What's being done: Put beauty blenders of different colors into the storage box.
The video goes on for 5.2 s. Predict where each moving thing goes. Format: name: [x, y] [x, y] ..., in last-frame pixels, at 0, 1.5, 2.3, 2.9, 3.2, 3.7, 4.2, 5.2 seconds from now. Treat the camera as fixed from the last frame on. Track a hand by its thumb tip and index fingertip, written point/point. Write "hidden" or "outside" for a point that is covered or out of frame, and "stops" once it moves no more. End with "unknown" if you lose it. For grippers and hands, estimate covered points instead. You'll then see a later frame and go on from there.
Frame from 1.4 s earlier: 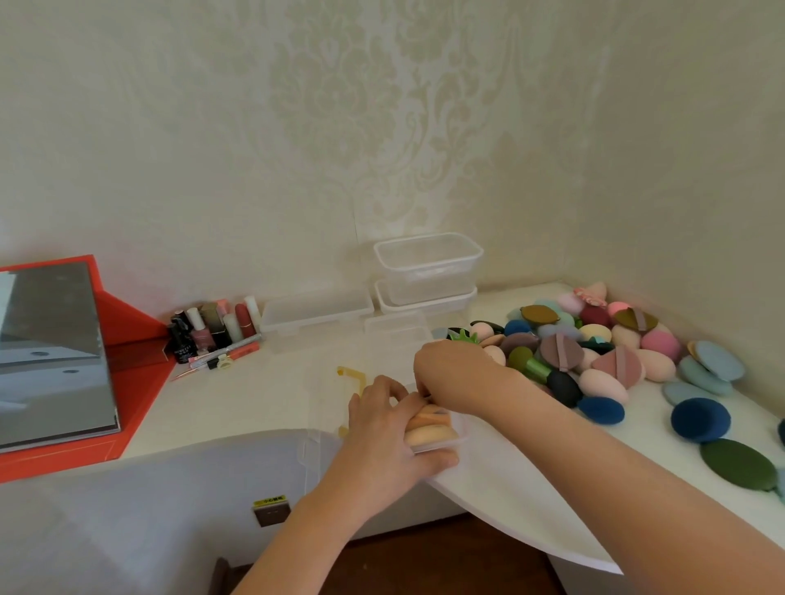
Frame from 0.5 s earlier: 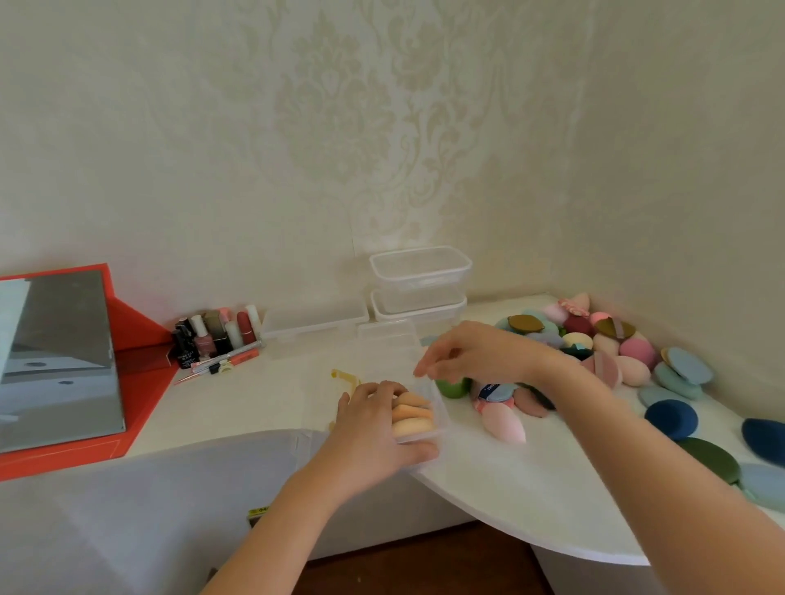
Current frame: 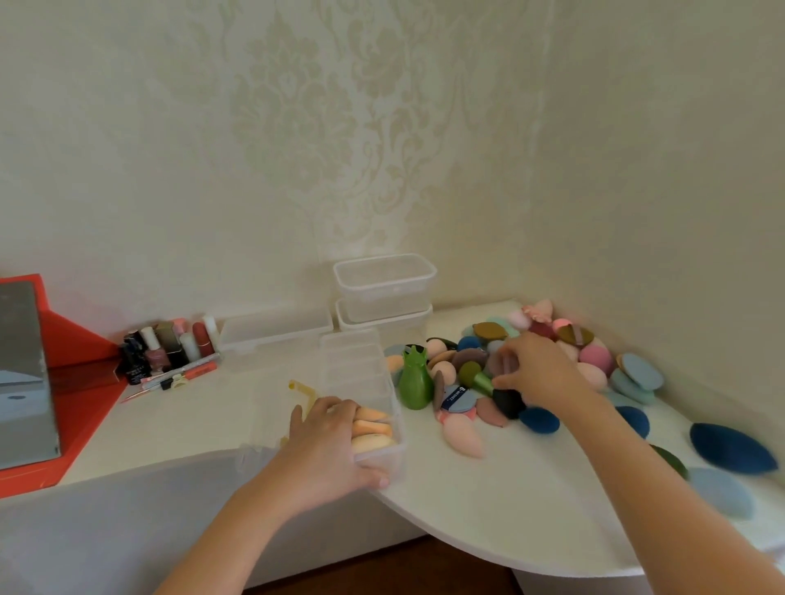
clear storage box with hinged lid: [361, 405] [361, 405] [361, 405] [361, 405] [361, 405] [362, 417] [360, 438] [366, 431]
mauve puff with ribbon: [502, 362] hidden hidden [374, 423] [374, 423] [374, 423] [374, 423] hidden
mauve teardrop puff: [470, 358] [470, 358] [470, 358] [470, 358] [470, 358] [455, 355] [367, 408] [385, 429]
left hand: [391, 472]/[366, 412] [394, 467]/[376, 421] [393, 467]/[375, 415] [396, 464]/[380, 379] [400, 462]/[383, 378] [401, 488]/[386, 391] [400, 517]/[371, 409] [403, 508]/[392, 420]
right hand: [492, 380]/[496, 368] [374, 391]/[372, 393] [383, 406]/[376, 416] [458, 375]/[461, 381] [436, 382]/[462, 391] [468, 351]/[476, 362] [372, 392]/[364, 391] [460, 412]/[446, 392]

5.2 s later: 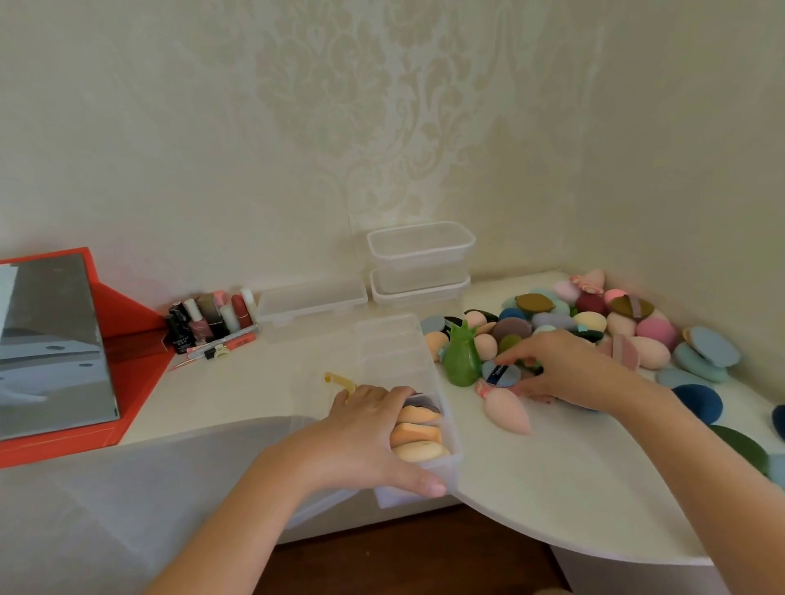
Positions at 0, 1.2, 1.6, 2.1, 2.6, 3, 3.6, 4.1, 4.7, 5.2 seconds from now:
blue-grey puff with navy ribbon: [500, 373] [402, 381] [411, 399] [411, 397] hidden hidden hidden hidden hidden hidden
small pink puff with bow: [489, 389] [489, 389] [489, 389] [489, 389] [495, 385] [493, 388] [429, 363] [408, 383] hidden hidden
left hand: [445, 483]/[431, 394] [439, 484]/[431, 395] [437, 485]/[414, 394] [439, 489]/[415, 383] [438, 479]/[427, 390] [438, 480]/[427, 391] [439, 473]/[430, 387] [439, 477]/[435, 394] [441, 473]/[425, 399] [442, 474]/[435, 384]
right hand: [502, 388]/[487, 366] [400, 363]/[395, 367] [402, 383]/[408, 395] [518, 324]/[521, 335] [491, 379]/[493, 373] [488, 392]/[478, 381] [431, 352]/[435, 356] [399, 366]/[400, 374] [412, 381]/[424, 402] [465, 345]/[462, 354]

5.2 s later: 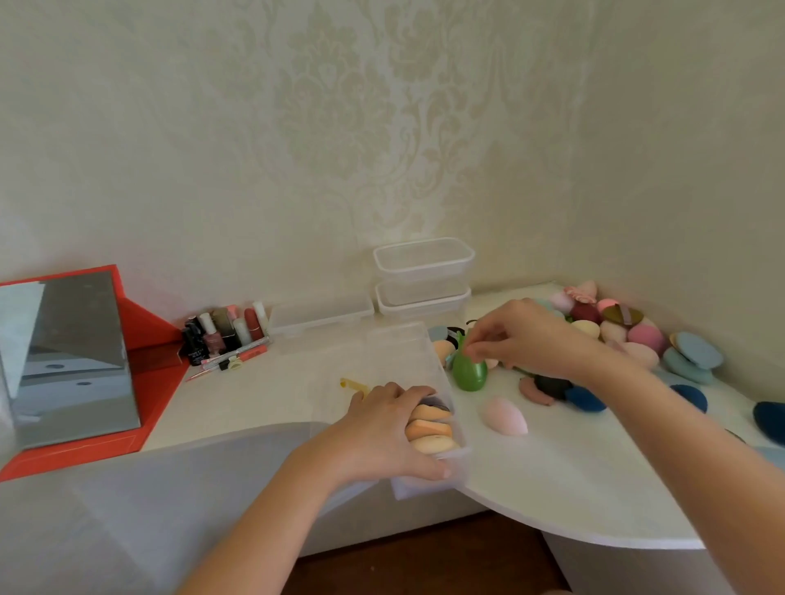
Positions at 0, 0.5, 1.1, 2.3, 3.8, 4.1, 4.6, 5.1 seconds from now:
dusty pink flat puff: [535, 390] [532, 392] [536, 384] [426, 384] [428, 400] hidden hidden hidden
mauve teardrop puff: [511, 336] [511, 336] [511, 336] [511, 336] [511, 336] [511, 336] [507, 333] [513, 283]
left hand: [451, 469]/[442, 387] [452, 470]/[442, 395] [459, 471]/[449, 397] [461, 470]/[457, 396] [452, 484]/[433, 406] [451, 478]/[435, 400] [449, 474]/[442, 399] [450, 472]/[442, 409]
right hand: [469, 350]/[467, 358] [533, 389]/[526, 406] [547, 397]/[515, 385] [418, 376]/[422, 371] [423, 393]/[420, 395] [521, 307]/[525, 322] [519, 332]/[511, 328] [525, 283]/[522, 273]

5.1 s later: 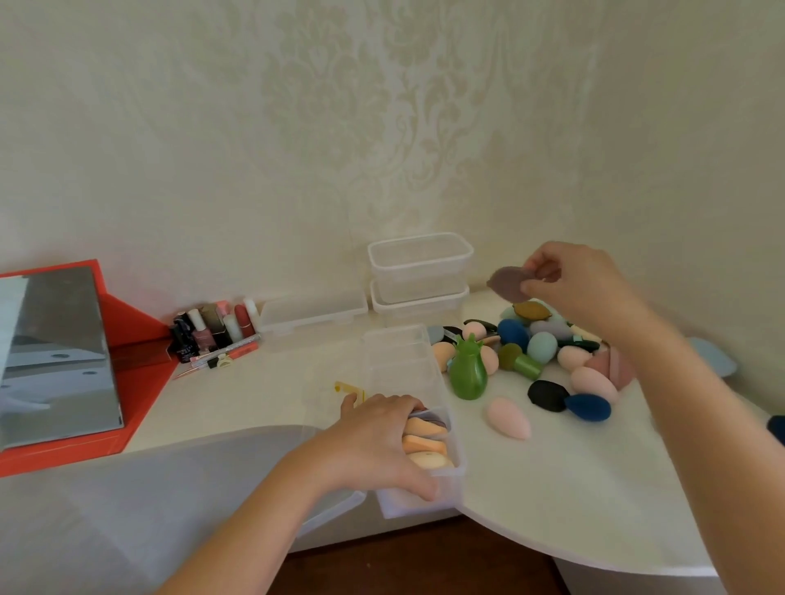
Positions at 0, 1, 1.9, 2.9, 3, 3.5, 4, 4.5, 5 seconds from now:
mauve teardrop puff: [510, 283] [422, 400] hidden hidden hidden hidden hidden hidden hidden
dark teal puff: [580, 345] [580, 345] [580, 345] [579, 342] [579, 337] [519, 267] [406, 368] [402, 387] [410, 395]
left hand: [437, 486]/[432, 417] [443, 488]/[446, 423] [448, 481]/[441, 403] [446, 414]/[427, 366] [445, 415]/[426, 370] [446, 414]/[433, 373] [426, 391]/[384, 342] [430, 385]/[411, 368] [438, 403]/[420, 389]
right hand: [524, 284]/[521, 273] [413, 377]/[411, 378] [430, 388]/[444, 404] [581, 329]/[577, 336] [587, 317]/[581, 322] [528, 270]/[524, 251] [406, 356]/[396, 350] [412, 349]/[411, 354] [554, 397]/[548, 379]

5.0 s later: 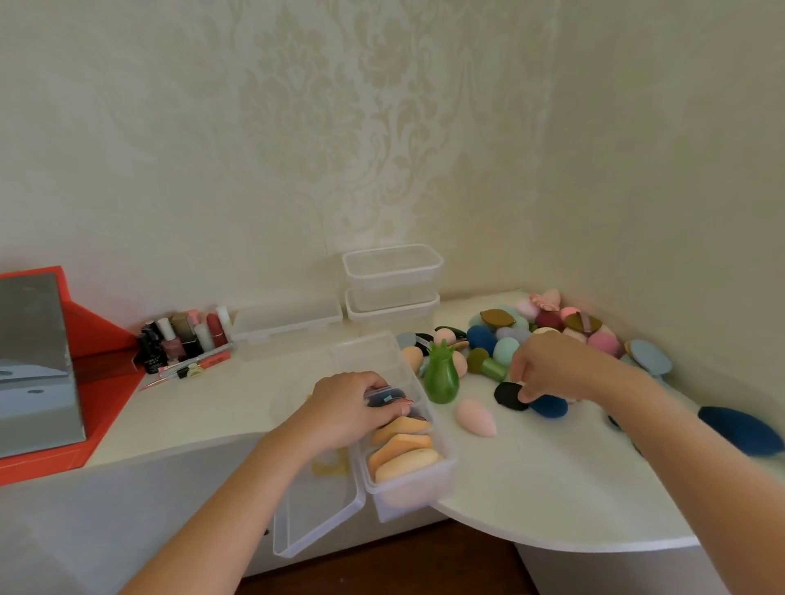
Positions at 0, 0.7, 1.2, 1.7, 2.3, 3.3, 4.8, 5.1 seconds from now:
black teardrop puff: [512, 395] [510, 361] [407, 358] [388, 389] hidden hidden hidden hidden
dark flat puff: [460, 346] [460, 346] hidden hidden hidden [461, 342] [400, 393] [400, 393]
left hand: [410, 404]/[393, 392] [407, 419]/[395, 401] [408, 418]/[399, 404] [410, 419]/[390, 394] [412, 422]/[392, 395] [410, 416]/[404, 400] [415, 421]/[402, 389] [417, 419]/[404, 395]
right hand: [517, 395]/[512, 380] [506, 370]/[507, 361] [409, 352]/[408, 350] [394, 375]/[399, 384] [398, 378]/[392, 391] [454, 339]/[452, 341] [403, 347]/[415, 360] [436, 302]/[433, 304]

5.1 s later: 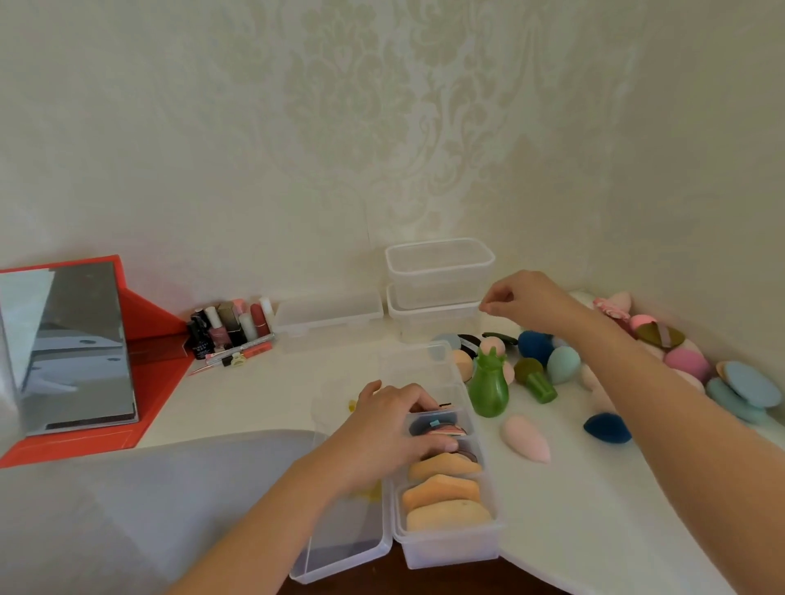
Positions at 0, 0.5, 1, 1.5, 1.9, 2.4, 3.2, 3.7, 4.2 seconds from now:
dark green flat puff: [500, 339] [500, 339] [500, 339] [500, 339] [500, 339] [500, 339] [500, 339] [500, 339] [507, 288]
black puff with pale ribbon: [469, 345] [468, 331] [471, 315] [451, 333] [439, 381] [433, 397] [444, 406] stops
left hand: [459, 438]/[445, 408] [458, 434]/[449, 398] [457, 434]/[451, 399] [460, 433]/[451, 423] [457, 433]/[460, 413] [460, 435]/[459, 412] [461, 437]/[448, 402] [462, 438]/[447, 410] [460, 428]/[449, 419]
right hand: [485, 304]/[481, 306] [462, 349]/[460, 338] [478, 310]/[473, 304] [477, 355]/[435, 329] [437, 381]/[436, 371] [439, 387]/[440, 392] [472, 322]/[458, 328] [513, 335]/[496, 320] [523, 281]/[511, 277]

